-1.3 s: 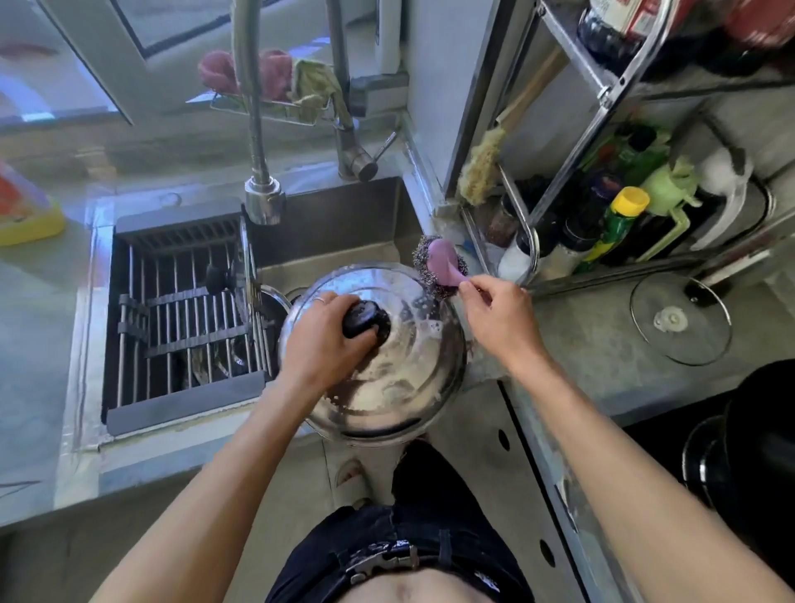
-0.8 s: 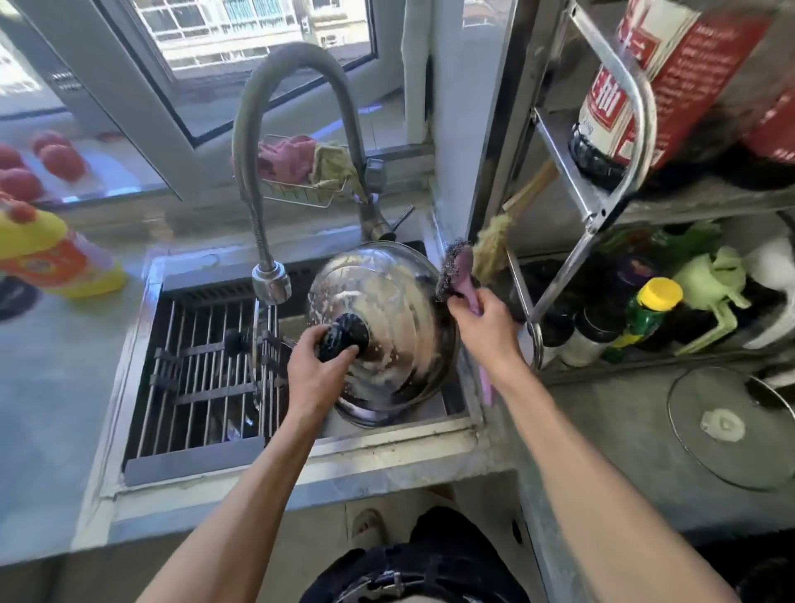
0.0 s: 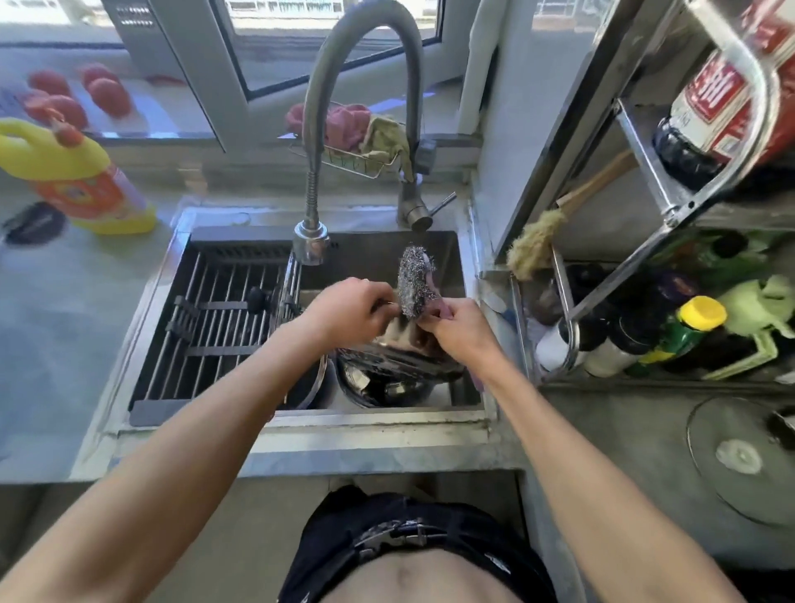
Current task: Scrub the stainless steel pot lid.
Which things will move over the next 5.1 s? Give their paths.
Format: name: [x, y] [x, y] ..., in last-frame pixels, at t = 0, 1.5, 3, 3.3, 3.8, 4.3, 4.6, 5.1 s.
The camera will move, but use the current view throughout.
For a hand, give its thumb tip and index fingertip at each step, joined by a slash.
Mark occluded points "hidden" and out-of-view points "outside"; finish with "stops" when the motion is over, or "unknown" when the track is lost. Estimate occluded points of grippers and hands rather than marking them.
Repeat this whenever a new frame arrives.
stainless steel pot lid with black knob: [395, 348] [381, 337] [388, 342] [391, 337] [381, 345] [374, 352] [360, 349] [362, 342]
steel wool scrubber with purple handle: [421, 288] [391, 292] [400, 269] [409, 265] [418, 283] [401, 302] [393, 299] [401, 301]
left hand: [394, 308]/[391, 310] [346, 305]/[347, 330] [359, 330]/[378, 322] [361, 332]/[378, 327] [371, 300]/[385, 302] [363, 311]/[374, 310] [346, 311]/[355, 318] [347, 304]/[343, 335]
right hand: [415, 315]/[414, 325] [393, 282]/[405, 296] [413, 274]/[413, 279] [424, 270]/[426, 280] [430, 289]/[433, 302] [417, 302]/[420, 313] [408, 298]/[411, 311] [409, 301]/[415, 316]

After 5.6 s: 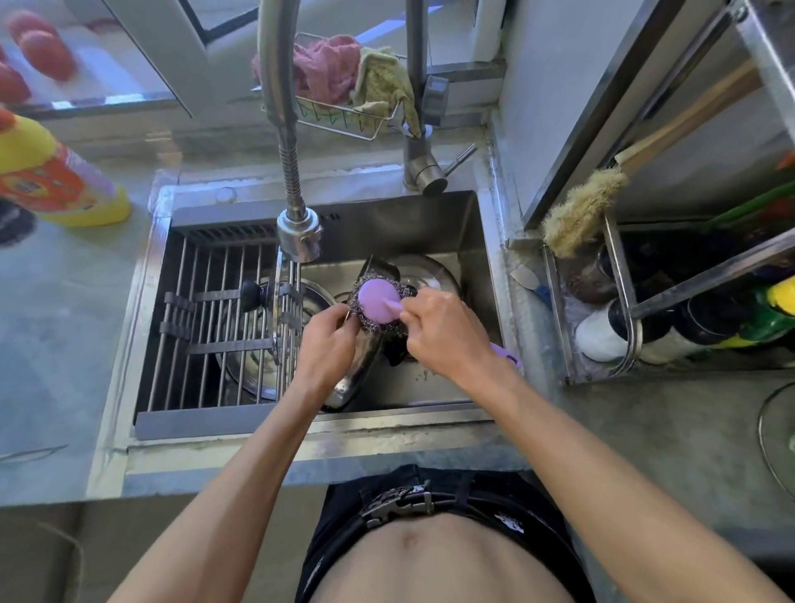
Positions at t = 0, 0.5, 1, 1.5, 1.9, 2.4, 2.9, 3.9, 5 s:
stainless steel pot lid with black knob: [363, 342] [407, 347] [407, 351] [378, 355] [392, 352] [383, 358] [385, 353] [387, 355] [377, 354]
steel wool scrubber with purple handle: [391, 306] [443, 295] [455, 297] [408, 310] [410, 306] [401, 310] [428, 300] [410, 311] [402, 303]
left hand: [355, 317]/[359, 336] [390, 307]/[374, 334] [380, 331]/[389, 339] [371, 321]/[378, 332] [361, 321]/[372, 350] [353, 321]/[358, 350] [362, 311]/[357, 347] [360, 303]/[369, 348] [344, 333]/[355, 355]
right hand: [406, 309]/[412, 321] [454, 291]/[463, 306] [466, 293]/[472, 309] [427, 318]/[427, 324] [425, 308]/[429, 313] [420, 310]/[424, 315] [440, 299]/[447, 315] [426, 320]/[422, 319] [417, 304]/[420, 309]

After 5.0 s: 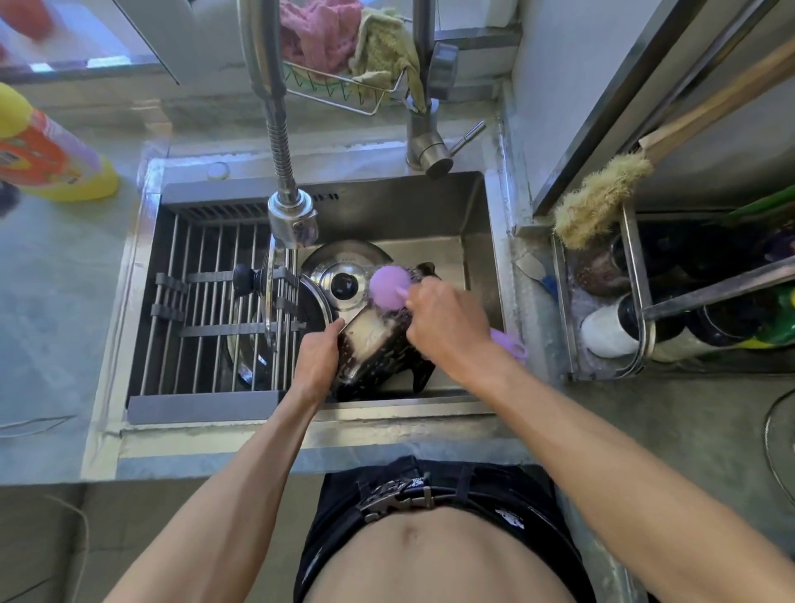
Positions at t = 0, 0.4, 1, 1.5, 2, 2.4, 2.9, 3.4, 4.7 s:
stainless steel pot lid with black knob: [375, 342] [368, 350] [376, 344] [381, 334] [378, 337] [368, 345] [382, 338] [375, 344] [395, 333]
steel wool scrubber with purple handle: [401, 292] [381, 317] [387, 306] [401, 282] [382, 298] [382, 297] [395, 296] [408, 298] [430, 254]
left hand: [342, 320]/[352, 343] [334, 319]/[348, 349] [343, 290]/[363, 325] [341, 300]/[348, 336] [346, 325]/[355, 343] [331, 279]/[351, 322] [349, 296]/[350, 334] [341, 317]/[339, 340] [356, 303]/[371, 326]
right hand: [417, 293]/[420, 298] [398, 325]/[394, 320] [407, 304]/[409, 306] [413, 294]/[411, 304] [400, 303]/[406, 314] [398, 298]/[407, 312] [414, 300]/[416, 310] [423, 299]/[427, 311] [442, 255]/[446, 276]

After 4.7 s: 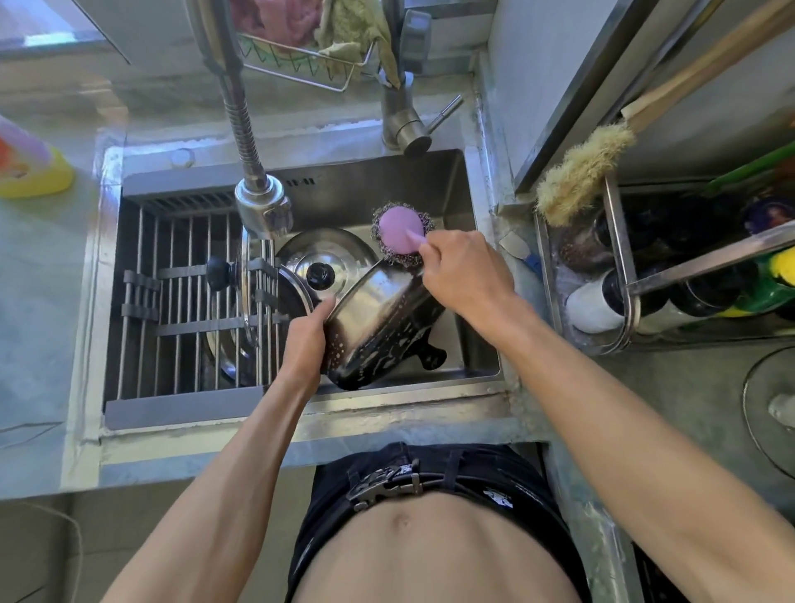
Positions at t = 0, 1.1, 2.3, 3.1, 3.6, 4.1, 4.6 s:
stainless steel pot lid with black knob: [380, 321] [356, 336] [347, 341] [369, 321] [384, 301] [388, 256] [378, 284]
steel wool scrubber with purple handle: [411, 237] [371, 288] [359, 301] [414, 244] [376, 270] [452, 295] [481, 263]
left hand: [338, 292]/[355, 314] [328, 288]/[329, 324] [319, 302]/[327, 329] [313, 281]/[319, 314] [362, 284]/[376, 276] [324, 247]/[363, 255] [279, 266]/[325, 268]
right hand: [424, 239]/[429, 260] [387, 292]/[393, 304] [377, 304]/[378, 307] [429, 248]/[430, 261] [392, 277]/[400, 286] [466, 308]/[462, 310] [490, 275]/[482, 297]

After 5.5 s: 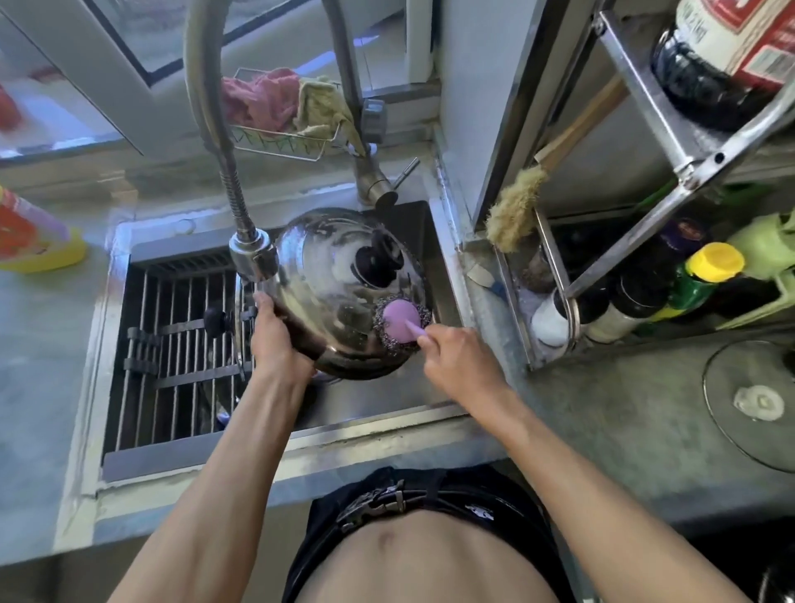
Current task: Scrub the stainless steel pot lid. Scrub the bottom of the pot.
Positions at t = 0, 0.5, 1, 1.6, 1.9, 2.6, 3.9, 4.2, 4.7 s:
stainless steel pot lid with black knob: [349, 293] [347, 312] [360, 322] [349, 336] [354, 336] [364, 302] [369, 322] [377, 319] [392, 343]
steel wool scrubber with purple handle: [410, 327] [426, 250] [342, 280] [468, 289] [473, 294] [481, 301] [406, 285] [328, 358] [402, 322]
left hand: [266, 286]/[301, 283] [250, 304]/[296, 300] [280, 305]/[315, 312] [295, 297]/[319, 327] [305, 296]/[324, 328] [408, 361]/[381, 370] [322, 382]/[309, 340] [327, 402]/[313, 347] [321, 403]/[309, 338]
right hand: [424, 335]/[424, 345] [428, 250]/[435, 277] [353, 278]/[367, 289] [467, 303]/[464, 307] [475, 314]/[473, 317] [433, 296]/[453, 320] [422, 299]/[409, 279] [351, 368]/[332, 349] [430, 337]/[410, 309]

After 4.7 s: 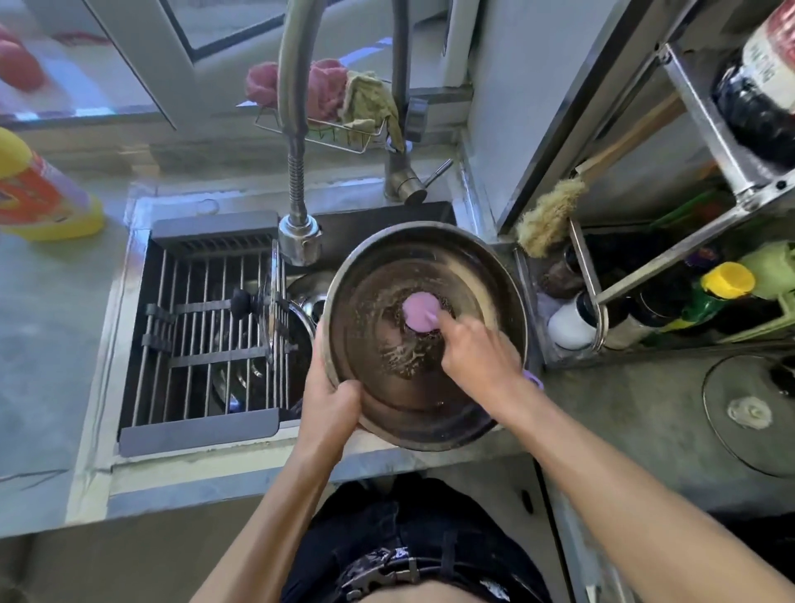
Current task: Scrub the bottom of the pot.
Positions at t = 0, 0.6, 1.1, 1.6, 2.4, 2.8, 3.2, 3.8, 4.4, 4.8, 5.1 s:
stainless steel pot lid with black knob: [425, 336] [427, 323] [440, 315] [401, 304] [429, 300] [418, 316] [428, 338] [425, 335] [422, 341] [425, 336] [427, 349]
steel wool scrubber with purple handle: [431, 317] [444, 318] [387, 303] [453, 289] [382, 328] [454, 327] [459, 355] [395, 391] [437, 294] [416, 411] [389, 316]
left hand: [355, 389]/[344, 326] [367, 386]/[351, 310] [372, 370]/[362, 300] [340, 357]/[320, 288] [363, 358]/[349, 289] [344, 365]/[345, 311] [364, 382]/[362, 329] [356, 393]/[349, 349] [355, 393]/[356, 359] [355, 392]/[351, 350] [359, 403]/[355, 368]
right hand: [459, 334]/[439, 305] [469, 334]/[449, 303] [410, 323]/[389, 298] [480, 304]/[457, 275] [408, 341]/[386, 321] [466, 336]/[456, 324] [472, 366]/[463, 352] [420, 409]/[406, 392] [453, 296]/[453, 292] [441, 417]/[434, 405] [410, 320]/[394, 307]

